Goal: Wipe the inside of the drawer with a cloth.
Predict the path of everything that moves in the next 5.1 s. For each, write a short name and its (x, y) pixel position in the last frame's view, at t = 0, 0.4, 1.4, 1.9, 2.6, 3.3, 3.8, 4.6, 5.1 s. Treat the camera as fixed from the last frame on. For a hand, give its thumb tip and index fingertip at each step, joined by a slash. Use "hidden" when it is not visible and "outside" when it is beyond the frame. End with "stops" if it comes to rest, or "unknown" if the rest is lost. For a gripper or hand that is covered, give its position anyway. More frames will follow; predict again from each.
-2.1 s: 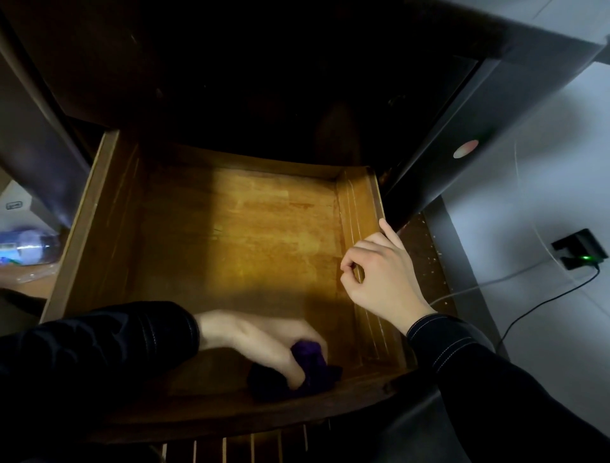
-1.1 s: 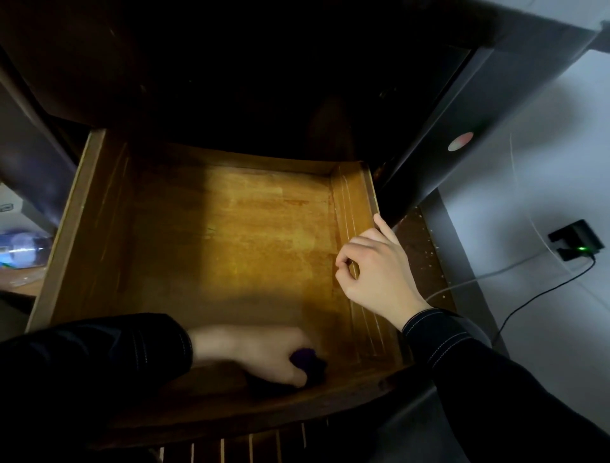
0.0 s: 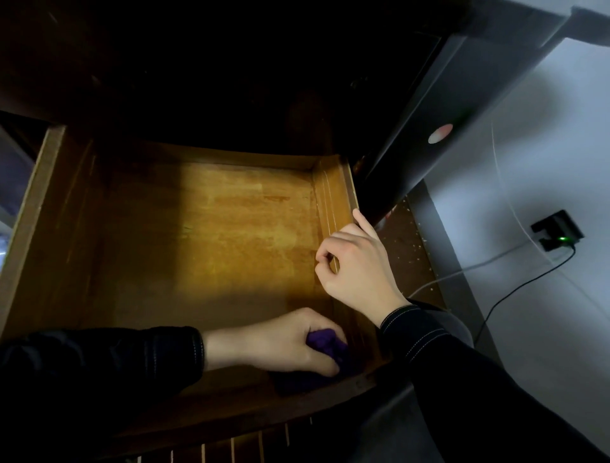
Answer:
purple cloth: (322, 354) (324, 354) (336, 349) (342, 349) (330, 353) (279, 370) (297, 363) (320, 364) (179, 378)
left hand: (336, 362)/(343, 354) (338, 361)/(347, 357) (344, 357)/(362, 351) (355, 356)/(365, 349) (332, 358)/(355, 350) (277, 371)/(275, 377) (303, 373)/(329, 363) (319, 373)/(336, 367) (186, 398)/(198, 376)
right hand: (321, 256)/(324, 266) (322, 255)/(324, 265) (321, 255)/(324, 264) (322, 254)/(323, 265) (321, 255)/(324, 265) (323, 253)/(324, 264) (322, 252)/(325, 263) (322, 254)/(326, 266) (309, 272)/(308, 282)

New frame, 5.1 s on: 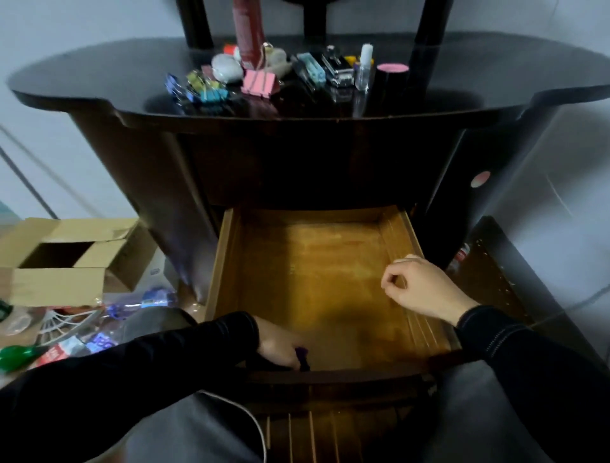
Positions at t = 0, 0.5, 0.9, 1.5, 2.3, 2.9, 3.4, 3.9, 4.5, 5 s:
purple cloth: (299, 359) (267, 285) (285, 284) (270, 236) (251, 227) (250, 227) (250, 227) (249, 231) (247, 230) (251, 225)
left hand: (306, 368)/(309, 363) (256, 241)/(281, 262) (211, 238)/(216, 232) (228, 226)/(228, 226) stops
right hand: (382, 284)/(382, 291) (245, 285)/(263, 252) (272, 276)/(279, 269) (269, 238)/(265, 221) (251, 227)/(248, 221) (253, 230)/(247, 219) (249, 230)/(244, 219) (251, 233)/(246, 222) (241, 222)/(242, 217) (240, 220)/(248, 217)

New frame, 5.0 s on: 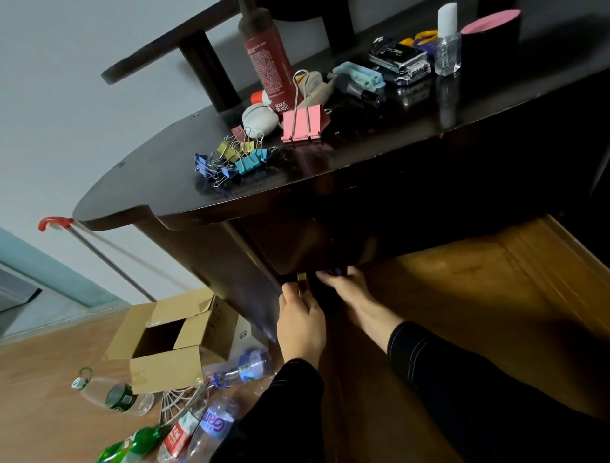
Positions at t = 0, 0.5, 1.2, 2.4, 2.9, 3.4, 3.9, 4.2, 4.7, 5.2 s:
purple cloth: (330, 281) (333, 284) (323, 281) (333, 294) (325, 291) (319, 288) (337, 309) (326, 298) (335, 313) (325, 303)
left hand: (307, 292)/(304, 289) (306, 291)/(304, 291) (305, 290)/(303, 291) (299, 299)/(302, 296) (300, 297)/(303, 296) (299, 297)/(303, 296) (300, 300)/(304, 295) (302, 319)/(307, 324) (301, 319)/(310, 328) (300, 318)/(310, 330)
right hand: (316, 278)/(323, 271) (322, 289)/(330, 281) (320, 285)/(320, 280) (331, 303)/(321, 291) (329, 303)/(314, 284) (328, 303)/(315, 280) (343, 322)/(330, 296) (330, 313)/(319, 292) (339, 325)/(324, 309) (329, 317)/(318, 293)

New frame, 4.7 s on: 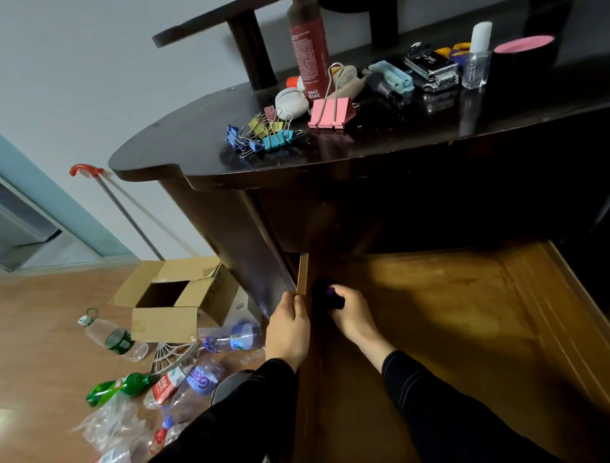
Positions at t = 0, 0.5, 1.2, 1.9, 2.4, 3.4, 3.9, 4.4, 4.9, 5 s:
purple cloth: (329, 297) (321, 286) (324, 296) (329, 307) (317, 291) (327, 313) (313, 295) (324, 315) (323, 325) (322, 314)
right hand: (331, 308)/(320, 292) (323, 300)/(317, 276) (326, 308)/(315, 286) (333, 318)/(320, 297) (320, 306)/(313, 284) (331, 325)/(316, 306) (316, 312)/(308, 289) (324, 331)/(314, 311) (330, 342)/(318, 322) (324, 328)/(312, 310)

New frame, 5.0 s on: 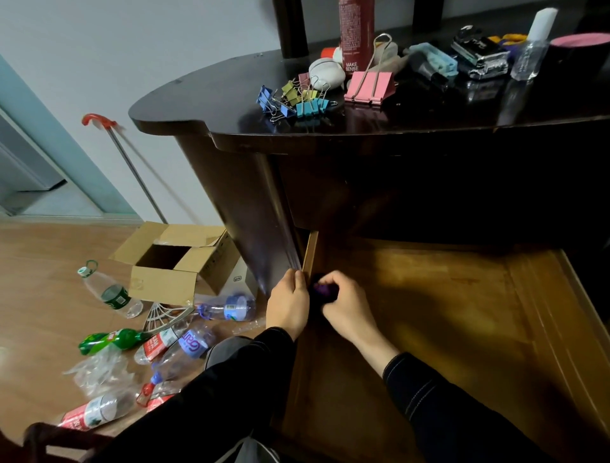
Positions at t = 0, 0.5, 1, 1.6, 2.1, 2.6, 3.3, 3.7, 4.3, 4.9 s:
purple cloth: (324, 292) (320, 295) (326, 297) (325, 292) (325, 302) (326, 310) (323, 309) (323, 312) (322, 320) (322, 323)
left hand: (299, 270)/(306, 285) (297, 271)/(305, 285) (296, 271)/(305, 286) (296, 270)/(304, 281) (296, 270)/(305, 284) (294, 288)/(295, 283) (292, 288)/(302, 295) (292, 303)/(297, 302) stops
right hand: (324, 306)/(315, 287) (317, 311)/(314, 288) (316, 301)/(315, 292) (315, 303)/(314, 290) (314, 312)/(313, 302) (318, 319)/(315, 310) (313, 318)/(314, 308) (313, 323)/(313, 310) (316, 330)/(312, 317) (314, 336)/(311, 321)

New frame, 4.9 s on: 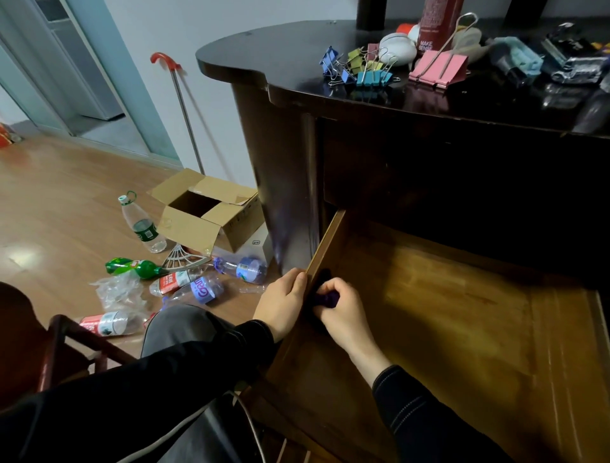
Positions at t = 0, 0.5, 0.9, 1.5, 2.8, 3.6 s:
purple cloth: (326, 297) (323, 307) (322, 309) (319, 295) (316, 322) (312, 327)
right hand: (315, 307)/(316, 293) (314, 317)/(313, 302) (314, 319)/(313, 306) (309, 310)/(313, 295) (310, 332)/(309, 315) (309, 341)/(304, 326)

